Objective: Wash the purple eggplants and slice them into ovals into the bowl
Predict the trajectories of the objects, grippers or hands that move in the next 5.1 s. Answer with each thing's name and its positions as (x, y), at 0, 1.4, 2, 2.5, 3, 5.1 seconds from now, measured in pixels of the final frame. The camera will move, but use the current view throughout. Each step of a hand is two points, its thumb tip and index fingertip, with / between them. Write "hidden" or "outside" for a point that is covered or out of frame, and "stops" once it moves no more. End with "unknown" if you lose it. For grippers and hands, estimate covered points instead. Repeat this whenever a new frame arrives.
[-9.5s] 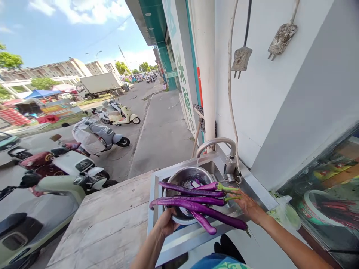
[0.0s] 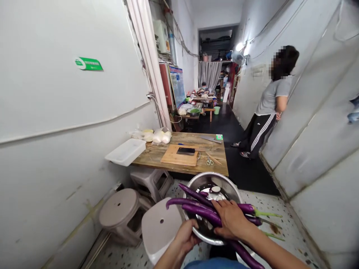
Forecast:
stainless steel bowl: (213, 205) (194, 134) (193, 134) stops
bunch of long purple eggplants: (216, 215) (193, 133) (193, 136) (194, 134) (194, 131) (216, 149)
left hand: (201, 221)/(202, 216) (189, 137)/(189, 136) unknown
right hand: (217, 233)/(212, 201) (195, 134)/(193, 129) (193, 136)/(193, 133) (191, 130)/(192, 132) (191, 127)/(194, 130) (215, 144)/(216, 142)

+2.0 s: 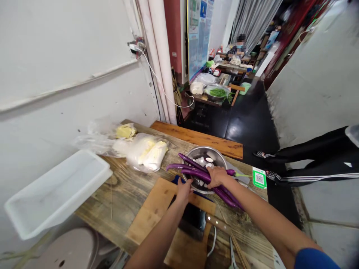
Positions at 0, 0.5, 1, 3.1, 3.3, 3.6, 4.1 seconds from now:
bunch of long purple eggplants: (206, 177) (210, 180) (213, 178) (250, 230) (254, 233) (252, 228) (251, 228)
right hand: (208, 189)/(208, 169) (206, 176)/(207, 168) (207, 172)/(213, 171) (254, 222)/(254, 207) (257, 223)/(255, 212) (258, 215)/(255, 211) (258, 218)/(254, 212)

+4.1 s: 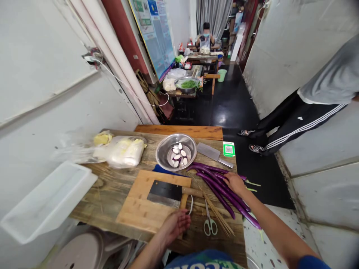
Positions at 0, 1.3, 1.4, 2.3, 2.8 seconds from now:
purple eggplant with a cut end: hidden (191, 199) (169, 199) (128, 230) (155, 199)
dark cleaver with wooden handle: (169, 194) (169, 194) (169, 194) (166, 202) (171, 198)
left hand: (186, 212)/(187, 210) (182, 178)/(180, 170) (171, 180)/(169, 170) (140, 202)/(147, 201) (153, 181)/(153, 173)
right hand: (226, 178)/(224, 175) (198, 206)/(193, 205) (189, 211)/(185, 203) (180, 210)/(180, 211) (182, 213)/(183, 210)

